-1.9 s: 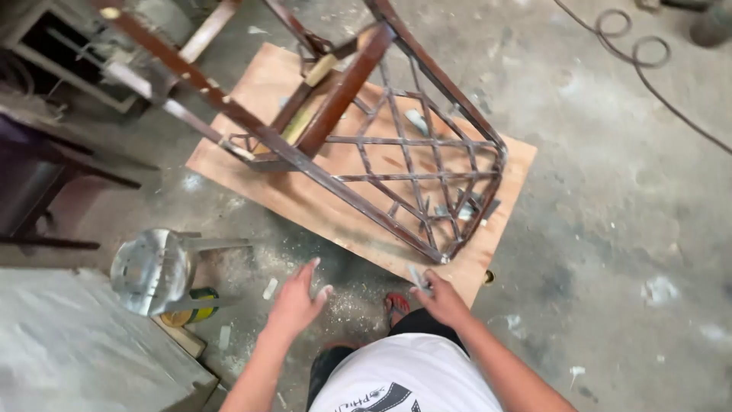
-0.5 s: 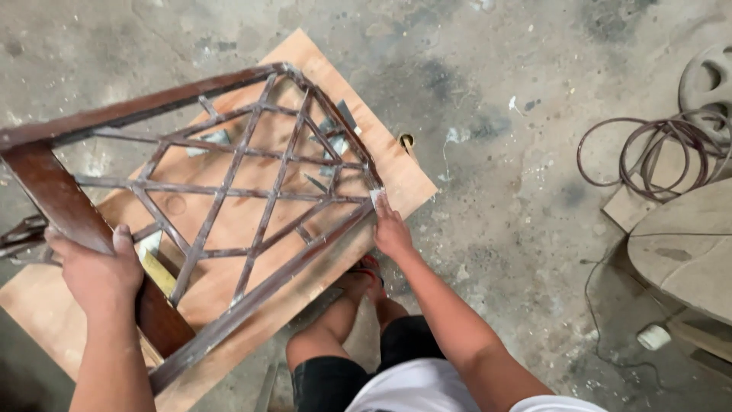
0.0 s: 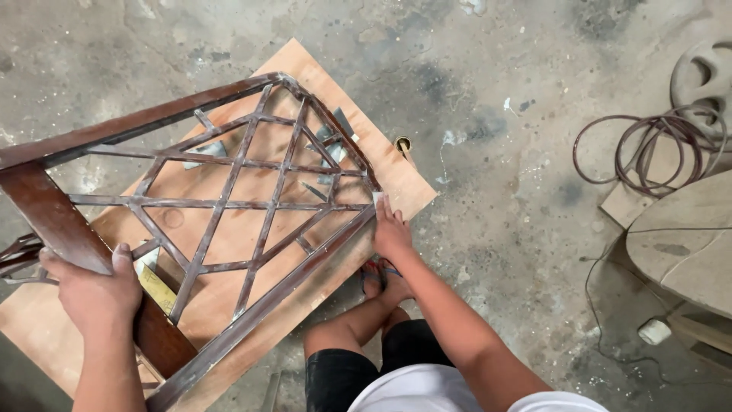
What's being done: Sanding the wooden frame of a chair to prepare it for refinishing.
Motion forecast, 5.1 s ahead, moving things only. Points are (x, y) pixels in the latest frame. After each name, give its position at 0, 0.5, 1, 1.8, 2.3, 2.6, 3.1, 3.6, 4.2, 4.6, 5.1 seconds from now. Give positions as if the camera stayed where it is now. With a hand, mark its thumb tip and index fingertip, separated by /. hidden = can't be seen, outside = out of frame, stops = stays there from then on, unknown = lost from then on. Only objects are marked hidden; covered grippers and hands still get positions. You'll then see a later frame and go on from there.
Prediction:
right hand: (381, 237)/(380, 198) (380, 236)/(381, 190) (372, 233)/(377, 191) (393, 219)/(389, 187) (394, 225)/(385, 185) (386, 225)/(384, 186) (387, 228)/(377, 193) (386, 239)/(378, 203) (380, 228)/(383, 191) (379, 238)/(378, 201) (374, 220)/(378, 189)

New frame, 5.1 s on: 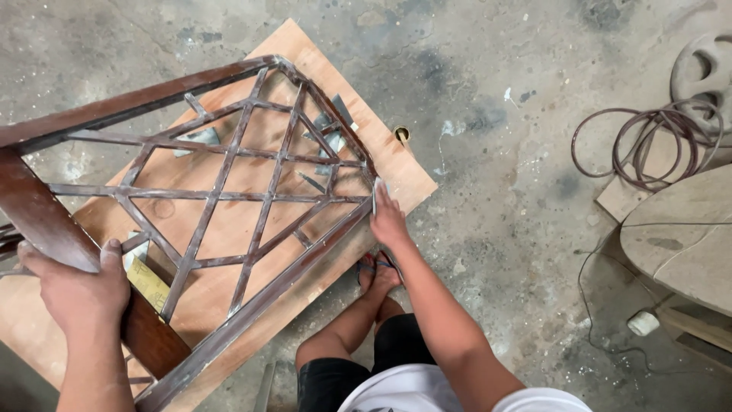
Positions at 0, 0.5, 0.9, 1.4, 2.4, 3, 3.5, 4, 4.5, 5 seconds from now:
folded pale grey sandpaper: (377, 193) (376, 196) (373, 204) (376, 193) (393, 201) (376, 201) (374, 197) (377, 195) (380, 191) (380, 187)
right hand: (373, 213)/(377, 180) (375, 213)/(379, 181) (368, 231)/(375, 188) (380, 216)/(379, 178) (387, 213)/(387, 199) (372, 216)/(377, 198) (375, 211)/(374, 192) (379, 207)/(378, 191) (379, 205)/(379, 187) (380, 199)/(382, 184)

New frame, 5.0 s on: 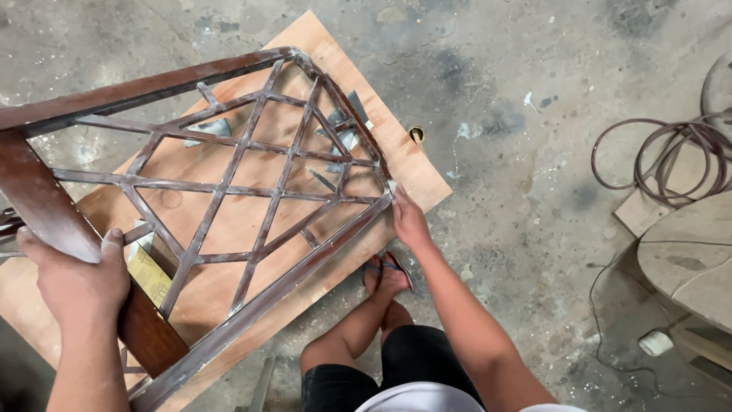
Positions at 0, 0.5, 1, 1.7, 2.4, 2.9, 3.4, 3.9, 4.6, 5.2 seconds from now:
left hand: (114, 233)/(20, 235) (112, 232)/(23, 234) (113, 234)/(26, 235) (115, 230)/(24, 233) (114, 231)/(29, 236) (111, 231)/(37, 242) (112, 232)/(25, 235) stops
right hand: (392, 201)/(394, 186) (398, 214)/(393, 198) (397, 211)/(396, 191) (396, 203)/(394, 185) (391, 209)/(390, 192) (390, 212)/(389, 191) (402, 212)/(394, 184) (412, 218)/(398, 183) (403, 217)/(396, 183) (405, 220)/(397, 183)

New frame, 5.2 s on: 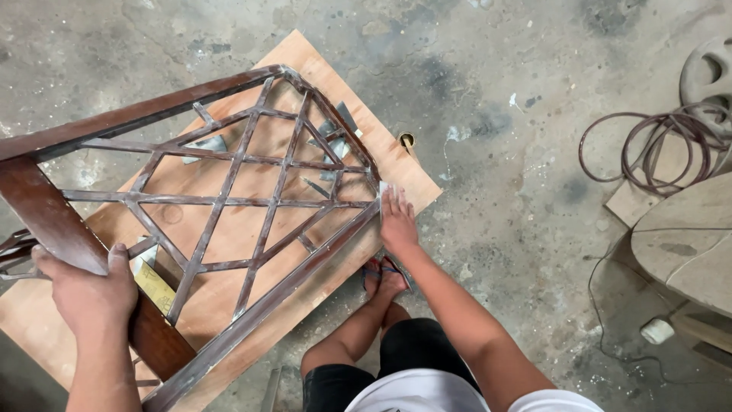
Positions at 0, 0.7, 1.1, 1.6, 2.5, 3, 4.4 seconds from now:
folded pale grey sandpaper: (385, 193) (381, 194) (382, 196) (381, 201) (379, 200) (380, 201) (259, 305)
right hand: (396, 223)/(386, 189) (389, 221)/(381, 191) (394, 224)/(382, 191) (394, 234)/(378, 199) (375, 226)/(379, 193) (384, 231)/(379, 195) (287, 334)/(253, 301)

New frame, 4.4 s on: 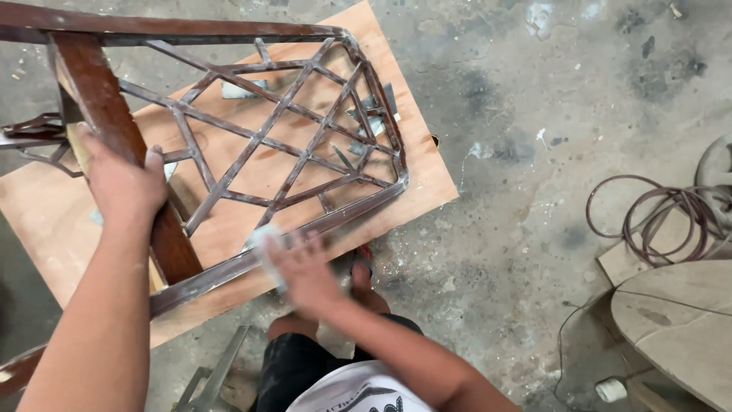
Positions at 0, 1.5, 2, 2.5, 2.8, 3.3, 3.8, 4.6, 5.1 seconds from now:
brown wooden chair frame with lattice back: (129, 140) (34, 237) (16, 246) (28, 236) (23, 242) (26, 238) (62, 190) (55, 217) (44, 218)
folded pale grey sandpaper: (267, 248) (155, 333) (102, 343) (188, 295) (99, 337) (263, 265) (21, 382) outside outside
left hand: (155, 150)/(76, 128) outside outside outside outside outside outside outside outside
right hand: (285, 283)/(262, 242) (169, 362)/(138, 321) (137, 373)/(86, 342) (212, 330)/(182, 295) (136, 377)/(85, 339) (262, 279)/(274, 262) (42, 399)/(40, 387) outside outside

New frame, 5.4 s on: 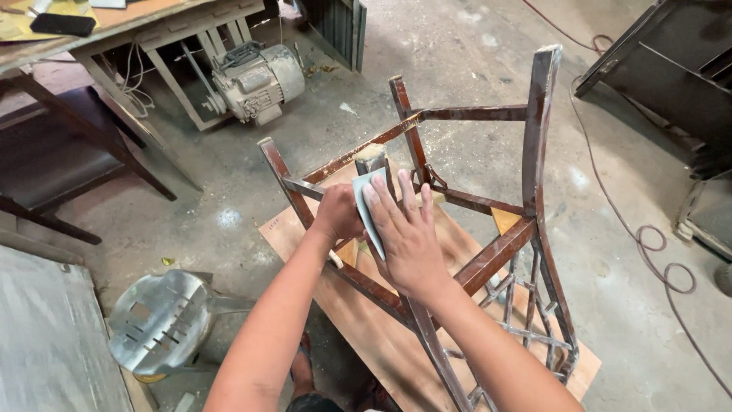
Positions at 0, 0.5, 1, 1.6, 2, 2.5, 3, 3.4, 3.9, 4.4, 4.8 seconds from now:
folded pale grey sandpaper: (368, 208) (358, 187) (372, 218) (375, 214) (377, 203) (374, 184) (379, 200) (381, 231) (369, 207) (365, 193) (372, 200)
right hand: (365, 230)/(365, 188) (362, 214)/(353, 169) (365, 242)/(372, 199) (370, 240)/(374, 193) (372, 227)/(376, 181) (350, 219)/(372, 161) (348, 236)/(383, 173) (363, 255)/(381, 205) (356, 234)/(369, 183) (345, 220)/(367, 167) (340, 238)/(373, 175)

